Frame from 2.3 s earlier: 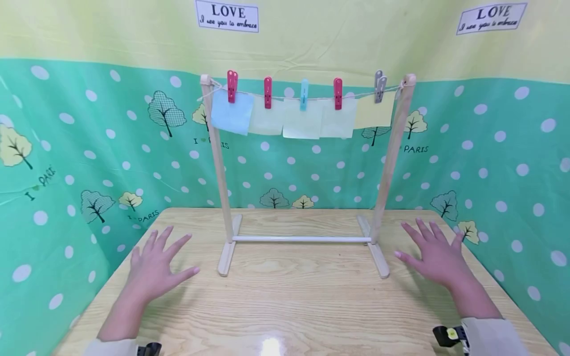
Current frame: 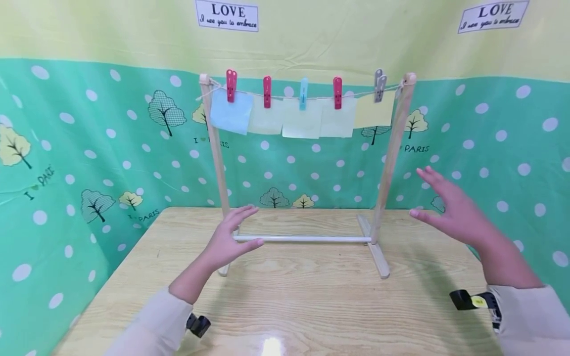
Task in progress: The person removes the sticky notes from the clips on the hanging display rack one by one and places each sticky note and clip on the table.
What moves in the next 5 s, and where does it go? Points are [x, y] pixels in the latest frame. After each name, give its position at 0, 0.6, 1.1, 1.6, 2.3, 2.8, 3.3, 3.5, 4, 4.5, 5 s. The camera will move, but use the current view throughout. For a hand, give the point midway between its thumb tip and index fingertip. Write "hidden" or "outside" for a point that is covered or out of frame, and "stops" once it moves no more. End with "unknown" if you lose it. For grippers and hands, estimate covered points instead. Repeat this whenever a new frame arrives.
left hand: [257, 225] [283, 216] [307, 213] [328, 203] [339, 181] [346, 169] [352, 149] [351, 146] [357, 142] [361, 131] [360, 132]
right hand: [414, 191] [418, 172] [420, 153] [417, 134] [410, 108] [404, 93] [395, 82] [392, 79] [385, 74] [379, 75] [378, 79]

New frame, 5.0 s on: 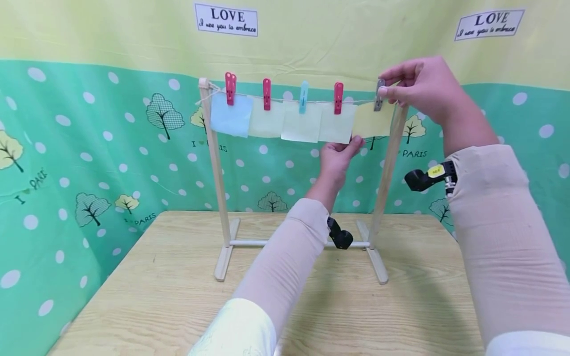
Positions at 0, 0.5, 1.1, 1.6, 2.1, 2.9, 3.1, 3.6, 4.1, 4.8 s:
yellow sticky note: [373, 120] [375, 128] [376, 143] [374, 152] [363, 161] [350, 182] [342, 187] [326, 196] [308, 211] [264, 225]
gray clothespin: [379, 95] [385, 93] [397, 83] [394, 86] [391, 110] [403, 152] [408, 166] [412, 185] [418, 205] [417, 220]
left hand: [360, 136] [360, 144] [361, 157] [359, 165] [349, 173] [334, 192] [327, 198] [309, 208] [290, 222] [247, 238]
right hand: [377, 84] [388, 77] [405, 63] [401, 71] [400, 100] [412, 147] [416, 163] [419, 189] [424, 208] [424, 224]

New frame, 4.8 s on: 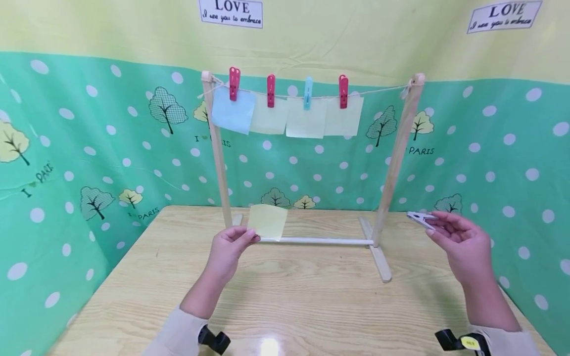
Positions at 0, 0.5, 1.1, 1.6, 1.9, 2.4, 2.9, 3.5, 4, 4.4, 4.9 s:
yellow sticky note: [267, 222] [229, 223] [191, 230] [177, 236] [172, 240] [174, 242] [183, 238] [189, 237] [189, 238] [197, 244] [197, 244]
gray clothespin: [422, 219] [425, 226] [430, 230] [432, 232] [432, 233] [423, 239] [417, 241] [412, 248] stops
left hand: [249, 233] [211, 238] [171, 244] [156, 247] [152, 249] [155, 248] [164, 242] stops
right hand: [429, 223] [432, 228] [435, 233] [437, 234] [436, 235] [425, 241] [420, 243] [415, 249] [414, 253] [415, 252] [418, 247]

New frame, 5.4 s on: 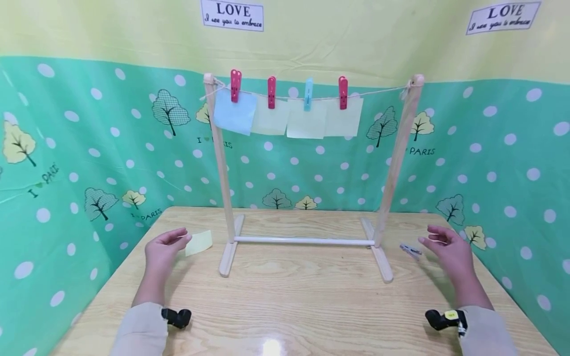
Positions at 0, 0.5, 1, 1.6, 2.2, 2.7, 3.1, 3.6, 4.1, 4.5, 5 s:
left hand: [181, 233] [193, 223] [205, 218] [228, 211] [251, 199] [272, 196] [285, 188] [300, 177] [309, 164] [323, 157] [336, 145]
right hand: [424, 234] [423, 222] [415, 215] [409, 201] [402, 182] [398, 163] [392, 148] [380, 126] [369, 104] [358, 91] [348, 83]

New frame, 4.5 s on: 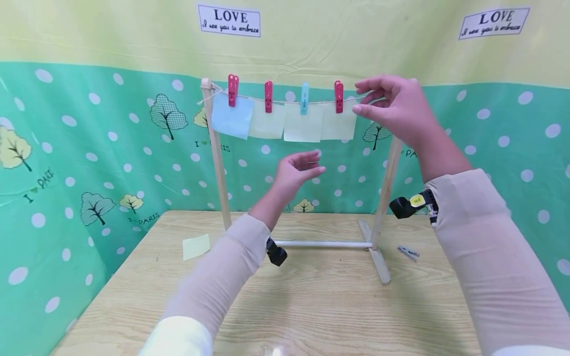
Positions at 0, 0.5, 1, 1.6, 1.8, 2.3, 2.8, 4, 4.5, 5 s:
pale green sticky note: [339, 121] [339, 121] [339, 121] [337, 123] [338, 124] [338, 133] [332, 141] [321, 167] [317, 176] [307, 180]
red clothespin: [338, 97] [338, 97] [338, 96] [340, 99] [341, 100] [351, 85] [355, 89] [356, 135] [355, 155] [362, 173]
left hand: [320, 160] [333, 148] [329, 137] [326, 137] [327, 139] [326, 147] [321, 154] [306, 177] [300, 187] [291, 192]
right hand: [353, 94] [343, 87] [337, 86] [335, 92] [338, 91] [353, 73] [353, 81] [354, 132] [357, 153] [365, 172]

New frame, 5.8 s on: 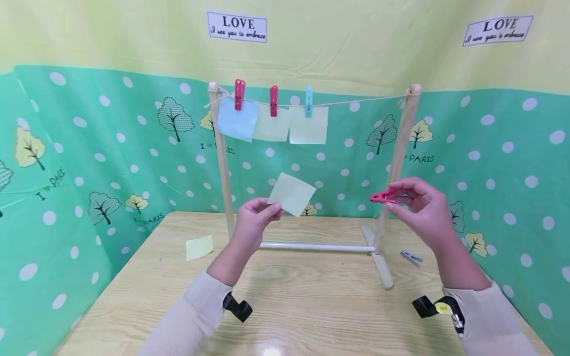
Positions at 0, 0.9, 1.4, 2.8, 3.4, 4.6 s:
pale green sticky note: [291, 194] [250, 204] [226, 212] [189, 230] [176, 234] [175, 249]
red clothespin: [385, 197] [405, 217] [415, 227] [429, 243] [431, 253] [433, 263]
left hand: [275, 206] [232, 218] [209, 225] [166, 235] [153, 240] [154, 258]
right hand: [388, 196] [413, 220] [422, 228] [436, 245] [434, 256] [441, 265]

